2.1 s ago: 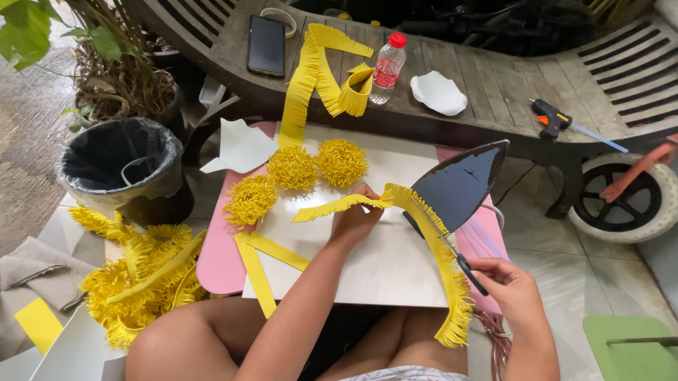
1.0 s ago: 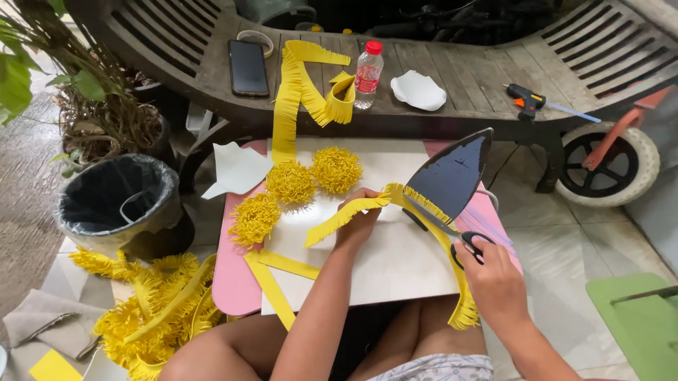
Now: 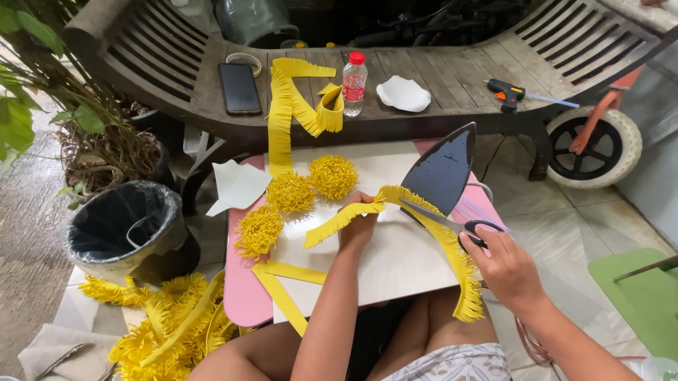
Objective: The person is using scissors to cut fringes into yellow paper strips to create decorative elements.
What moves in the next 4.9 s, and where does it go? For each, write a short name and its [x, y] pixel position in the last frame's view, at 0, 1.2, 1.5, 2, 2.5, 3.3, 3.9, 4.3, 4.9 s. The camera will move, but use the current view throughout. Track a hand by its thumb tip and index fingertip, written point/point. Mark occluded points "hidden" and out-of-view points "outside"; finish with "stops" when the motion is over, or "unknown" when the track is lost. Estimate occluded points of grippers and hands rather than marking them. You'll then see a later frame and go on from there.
black-handled scissors: [450, 224] [509, 242] [472, 245] [476, 232] [476, 225] [477, 222] [496, 218] [457, 245] [448, 229]
right hand: [476, 241]/[462, 237] [486, 271]/[499, 244] [459, 271]/[468, 249] [463, 248]/[478, 235] [463, 243]/[480, 231] [463, 242]/[482, 229] [491, 247]/[509, 220] [482, 270]/[475, 249] [471, 250]/[467, 234]

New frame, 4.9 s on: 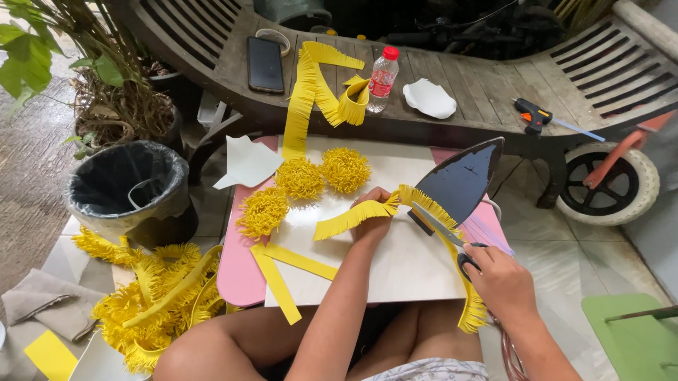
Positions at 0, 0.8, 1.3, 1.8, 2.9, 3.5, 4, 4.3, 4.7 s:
right hand: [472, 263]/[472, 246] [474, 258]/[476, 246] [472, 259]/[475, 249] [476, 258]/[475, 245] [476, 264]/[473, 241] [472, 258]/[471, 247] [480, 267]/[472, 246] [485, 273]/[473, 249] [484, 280]/[475, 260]

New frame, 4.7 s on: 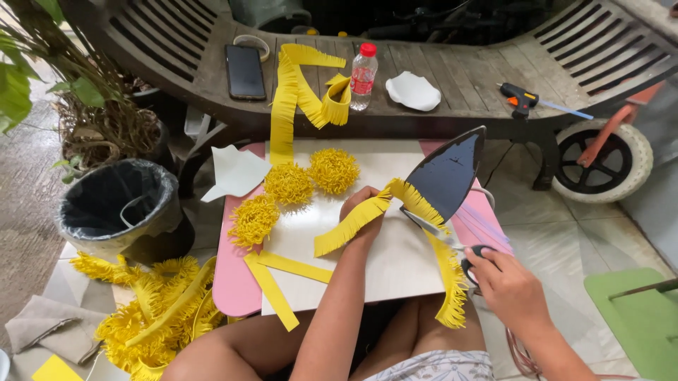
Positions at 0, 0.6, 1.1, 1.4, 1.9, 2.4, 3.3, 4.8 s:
black-handled scissors: [448, 240] [452, 278] [403, 269] [396, 292] stops
yellow fringed strip: [409, 196] [360, 200] [357, 218] [367, 223] [372, 247] [345, 284] [348, 290] [400, 283]
left hand: [386, 200]/[383, 204] [342, 204]/[348, 200] [341, 234]/[360, 234] [350, 235]/[367, 239] [380, 268]/[383, 278] [386, 272]/[384, 292] [389, 270]/[382, 289] [385, 280]/[401, 296]
right hand: [480, 271]/[470, 251] [453, 300]/[450, 282] [396, 271]/[395, 264] [434, 259]/[384, 251] [388, 260]/[377, 267] [394, 265]/[386, 282] [395, 270]/[392, 298] [418, 268]/[416, 290]

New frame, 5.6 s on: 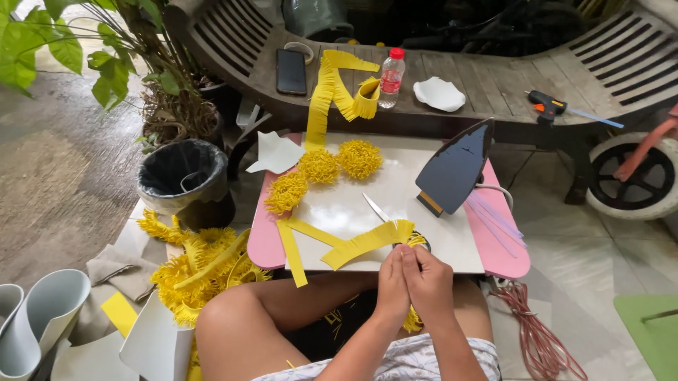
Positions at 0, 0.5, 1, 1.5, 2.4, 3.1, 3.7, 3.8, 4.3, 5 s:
yellow fringed strip: [398, 232] [406, 233] [382, 219] [401, 231] [387, 237] [399, 233] [397, 241] [396, 242] [402, 240] [403, 249]
left hand: [390, 244]/[402, 245] [382, 245]/[408, 252] [389, 237]/[388, 244] [400, 245]/[404, 259] [404, 248]/[405, 269] [392, 247]/[406, 249] [397, 249]/[409, 250] [398, 247]/[409, 248] [402, 245]/[414, 246] [399, 252]/[406, 253]
right hand: [406, 252]/[406, 264] [420, 247]/[425, 269] [657, 286]/[619, 234] [410, 230]/[414, 243] [402, 252]/[409, 273] [414, 242]/[417, 263] [413, 244]/[414, 266] [415, 245]/[414, 268] [421, 244]/[415, 264] [425, 253]/[413, 257]

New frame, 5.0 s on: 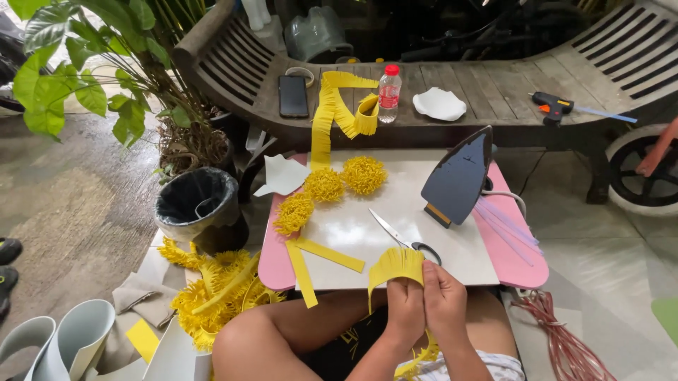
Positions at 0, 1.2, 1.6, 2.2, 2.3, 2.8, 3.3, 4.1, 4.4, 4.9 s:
yellow fringed strip: [407, 265] [404, 264] [423, 260] [430, 257] [429, 254] [424, 248] [411, 273] [410, 266] [402, 269] [399, 282]
left hand: [403, 268]/[411, 268] [408, 274]/[415, 275] [407, 273]/[428, 286] [434, 273]/[432, 287] [434, 269]/[428, 283] [435, 269]/[425, 279] [394, 253]/[407, 272] [410, 276]/[428, 272] [417, 271]/[436, 267] [416, 261]/[438, 268]
right hand: [428, 267]/[418, 272] [430, 264]/[422, 293] [455, 256]/[445, 284] [453, 259]/[439, 281] [452, 259]/[437, 276] [451, 256]/[437, 270] [471, 252]/[453, 277] [446, 257]/[436, 269] [428, 265]/[431, 282] [430, 263]/[426, 277]

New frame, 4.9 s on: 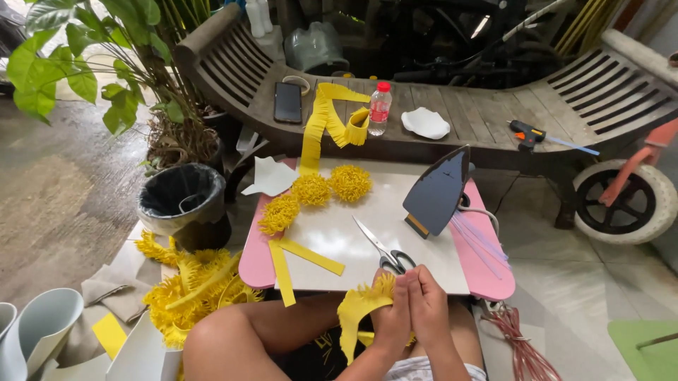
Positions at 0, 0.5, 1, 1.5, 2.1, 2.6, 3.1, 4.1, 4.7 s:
yellow fringed strip: [377, 292] [367, 301] [363, 295] [372, 296] [397, 286] [414, 285] [408, 311] [383, 277] [386, 277]
left hand: [395, 272]/[415, 281] [393, 269]/[415, 289] [395, 275]/[417, 302] [394, 274]/[405, 286] [411, 306]/[409, 308] [414, 303]/[410, 306] [400, 291]/[405, 296] [379, 284]/[381, 277] [391, 288]/[387, 283]
right hand: [408, 275]/[404, 290] [405, 280]/[400, 298] [398, 281]/[394, 297] [404, 278]/[396, 289] [425, 275]/[418, 293] [425, 276]/[423, 301] [421, 285]/[418, 305] [438, 282]/[416, 279] [400, 297]/[403, 292]

